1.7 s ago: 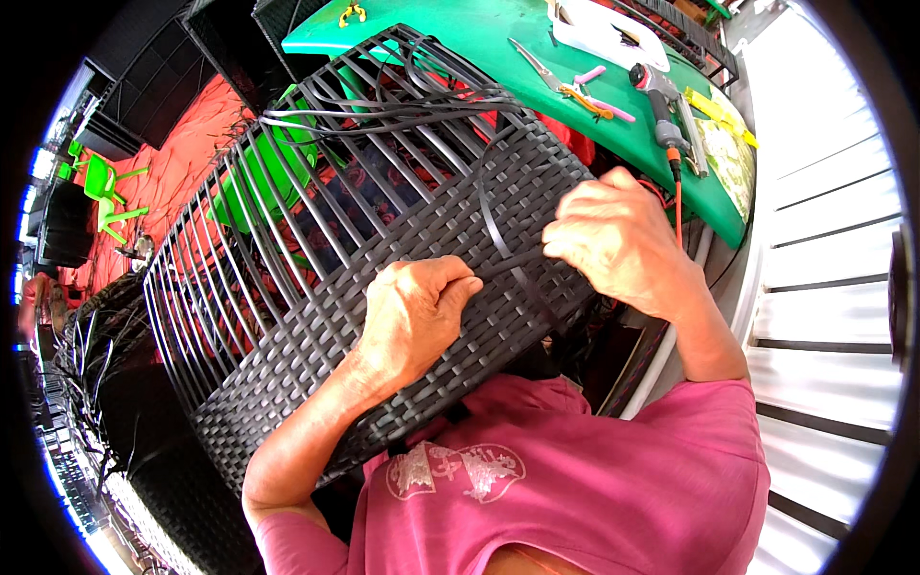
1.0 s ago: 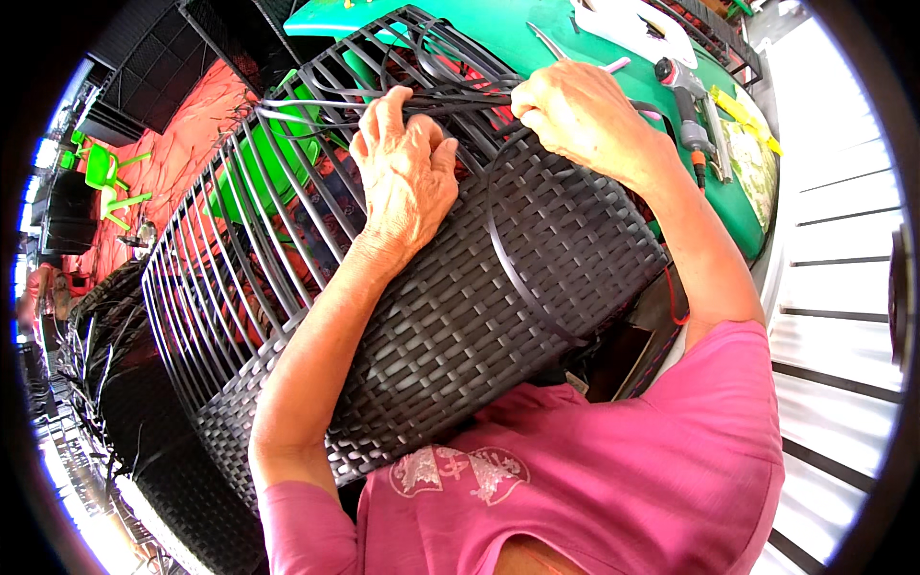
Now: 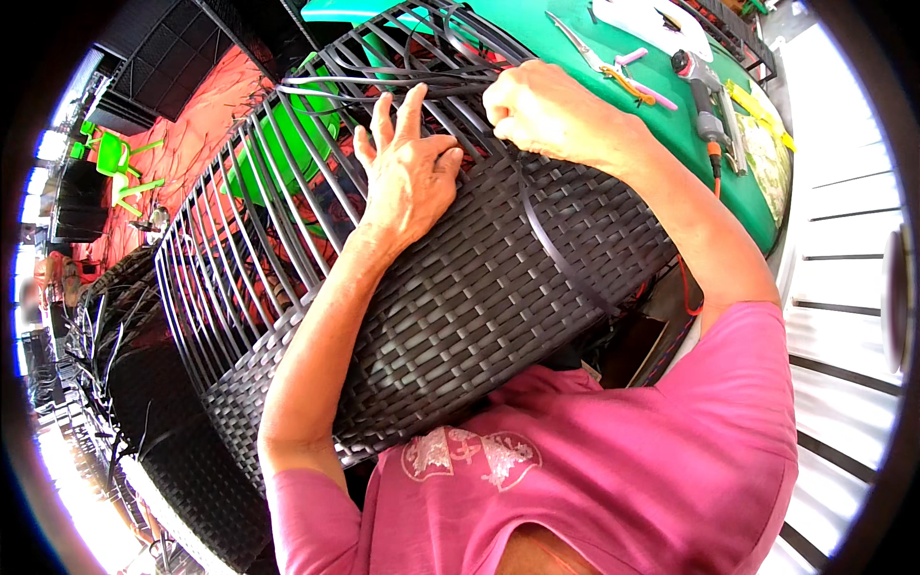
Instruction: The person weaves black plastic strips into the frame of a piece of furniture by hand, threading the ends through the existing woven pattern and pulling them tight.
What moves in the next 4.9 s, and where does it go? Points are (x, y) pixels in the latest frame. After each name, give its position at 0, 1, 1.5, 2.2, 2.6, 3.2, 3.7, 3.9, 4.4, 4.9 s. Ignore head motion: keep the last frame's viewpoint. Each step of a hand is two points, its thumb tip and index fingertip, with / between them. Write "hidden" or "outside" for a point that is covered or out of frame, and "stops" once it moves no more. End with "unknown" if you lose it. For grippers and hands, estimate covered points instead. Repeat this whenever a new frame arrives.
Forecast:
black plastic weaving strip: (539, 233) (495, 264) (531, 234) (540, 244) (306, 235) (301, 237) (294, 229) (313, 256) stops
left hand: (454, 156)/(453, 144) (413, 180)/(416, 174) (370, 220)/(370, 202) (335, 250)/(336, 234) (303, 237)/(305, 239) (298, 266)/(293, 257) (302, 266)/(301, 259) (297, 264)/(301, 252) (304, 264)/(303, 250) (306, 267)/(305, 256)
right hand: (504, 120)/(507, 116) (432, 155)/(432, 155) (406, 186)/(407, 185) (363, 226)/(366, 215) (310, 237)/(310, 238) (309, 236)/(315, 234) (306, 233)/(313, 231) (322, 252)/(329, 248) (324, 250)/(331, 253) (327, 246)/(330, 248)

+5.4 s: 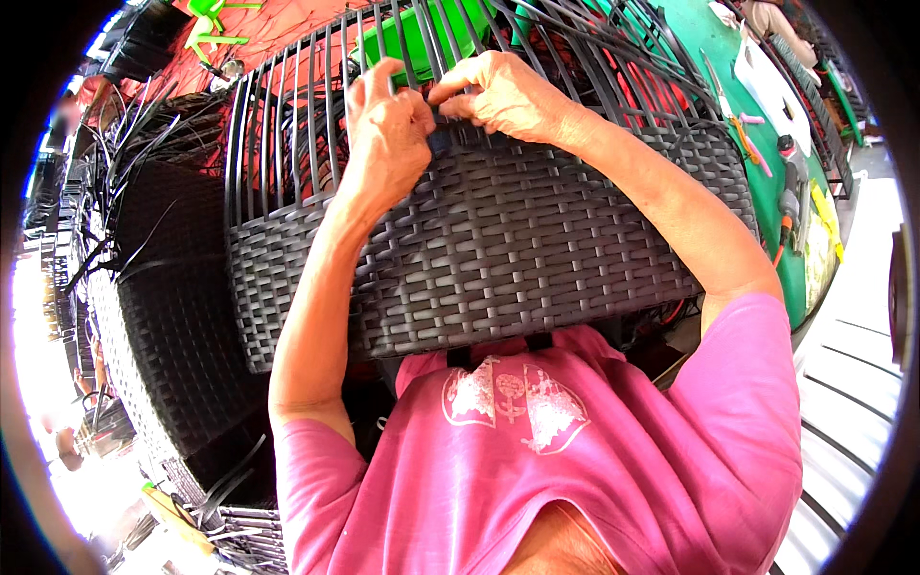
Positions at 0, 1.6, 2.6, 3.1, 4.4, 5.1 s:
black plastic weaving strip: (436, 112) (426, 127) (375, 154) (319, 145) (260, 176) (265, 194)
left hand: (411, 124)/(418, 118) (401, 148)/(399, 127) (362, 163)/(364, 150) (297, 163)/(297, 151) (250, 181)/(250, 179) (260, 200)/(262, 193)
right hand: (438, 111)/(434, 109) (446, 111)/(440, 110) (394, 144)/(398, 148) (335, 139)/(337, 141) (267, 174)/(265, 169) (273, 190)/(276, 192)

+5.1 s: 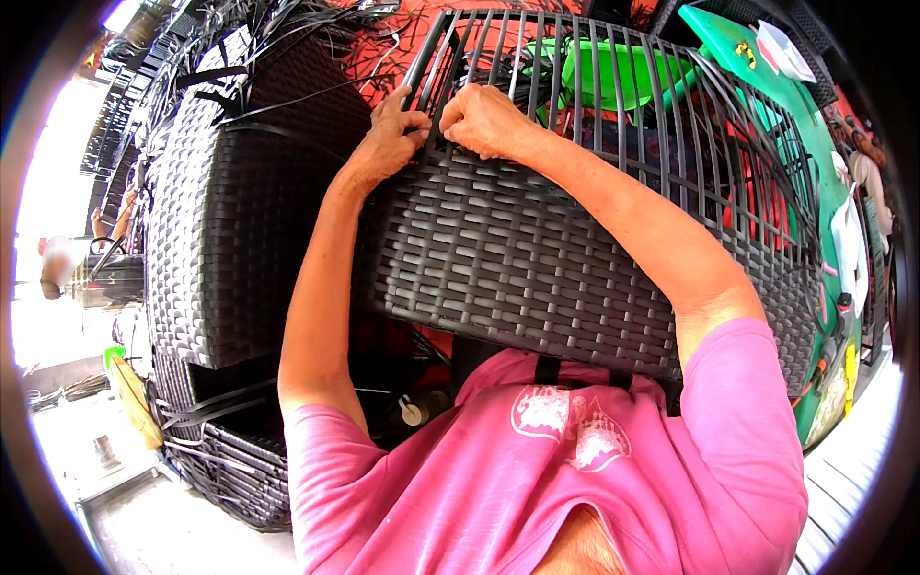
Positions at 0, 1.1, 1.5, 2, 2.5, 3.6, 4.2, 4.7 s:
black plastic weaving strip: (436, 132) (414, 121) (409, 126) (400, 122) (354, 115) (682, 207) (692, 187) (699, 184)
left hand: (422, 135)/(425, 129) (394, 121)/(391, 120) (387, 123)/(389, 123) (386, 112)/(388, 116) (338, 114)/(352, 114) (513, 129)/(510, 118) (660, 168)/(661, 163) (655, 163)/(648, 158)
right hand: (457, 133)/(453, 137) (425, 125)/(429, 127) (417, 125)/(412, 126) (413, 123)/(417, 118) (279, 88)/(307, 89) (790, 265)/(792, 257) (735, 208)/(741, 212) (745, 205)/(747, 203)

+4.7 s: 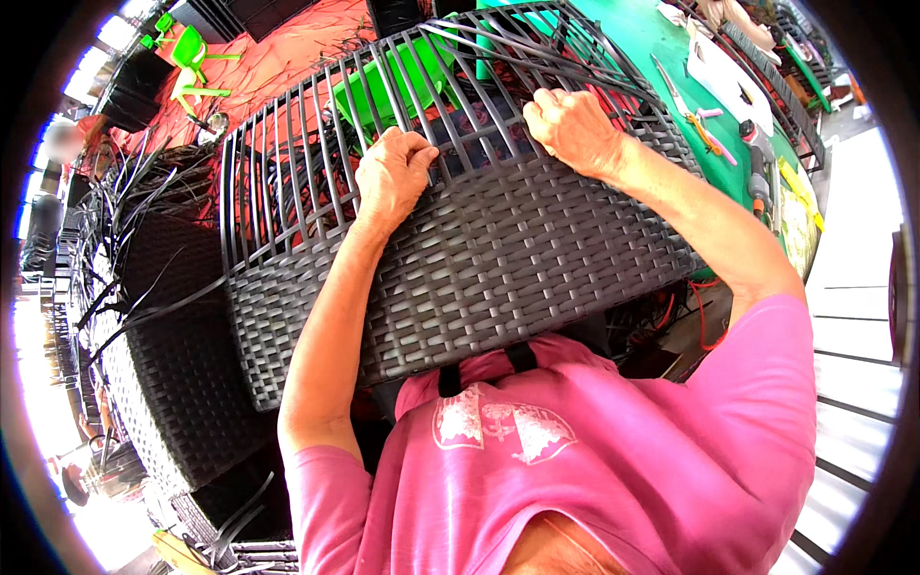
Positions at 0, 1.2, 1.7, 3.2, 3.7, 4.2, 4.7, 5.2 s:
black plastic weaving strip: (482, 138) (539, 142) (572, 130) (568, 120) (568, 123) (447, 154) (387, 183) (427, 169)
left hand: (430, 151)/(422, 151) (543, 150)/(539, 147) (574, 133)/(570, 127) (573, 122)/(569, 127) (573, 122)/(573, 124) (242, 180)/(248, 182) (216, 285)/(221, 287) (192, 294)/(198, 295)
right hand: (543, 122)/(543, 118) (576, 124)/(581, 127) (621, 110)/(618, 104) (622, 107)/(624, 100) (651, 99)/(642, 101) (668, 128)/(665, 119) (615, 112)/(608, 91) (602, 130)/(591, 114)

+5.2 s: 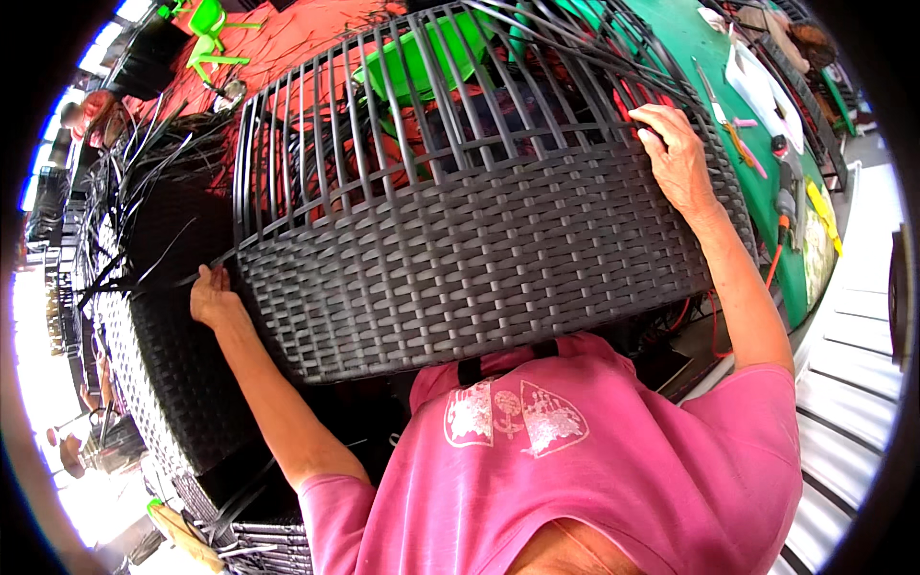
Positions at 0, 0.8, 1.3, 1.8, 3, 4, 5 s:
black plastic weaving strip: (453, 149) (447, 172) stops
black plastic weaving strip: hidden hidden hidden hidden (668, 97) (700, 177) (692, 149)
left hand: (201, 267)/(207, 268) (310, 228)/(264, 201) (456, 268)/(406, 191) (364, 251)/(316, 215) (648, 108)/(664, 81) (628, 150)/(635, 99) (595, 197)/(576, 207)
right hand: (645, 129)/(636, 111) (576, 186)/(574, 125) (579, 197)/(575, 142) (603, 185)/(591, 139) (680, 121)/(690, 112) (764, 176)/(759, 166) (840, 165)/(837, 137)

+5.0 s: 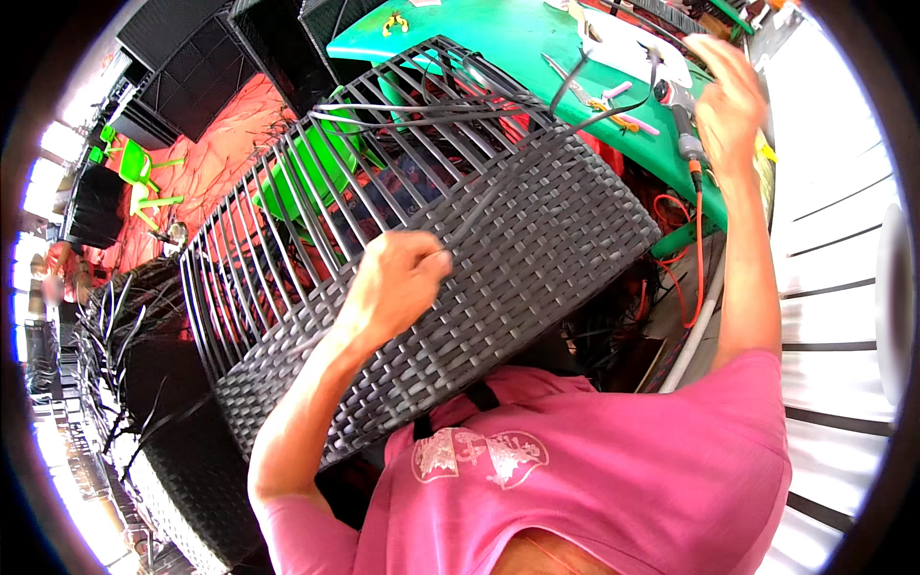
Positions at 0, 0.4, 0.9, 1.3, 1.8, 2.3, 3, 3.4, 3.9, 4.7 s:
black plastic weaving strip: (510, 172) (633, 154) (687, 126) (644, 96) (667, 88) (512, 130) (604, 123) (628, 112) (635, 94) (602, 98)
left hand: (442, 262)/(433, 276) (507, 249)/(506, 249) (490, 231)/(490, 229) (498, 206)/(501, 202) (513, 145)/(509, 143) (476, 127)/(473, 121) (472, 152)/(470, 147) (441, 158)/(439, 157) (443, 175)/(443, 161) (415, 207)/(411, 195)
right hand: (705, 78)/(686, 49) (546, 242)/(543, 221) (537, 228)/(532, 215) (558, 200)/(554, 192) (558, 126)/(564, 129) (538, 121)/(526, 115) (491, 134)/(486, 138) (470, 145)/(468, 147) (458, 155)/(452, 151) (454, 177)/(446, 179)

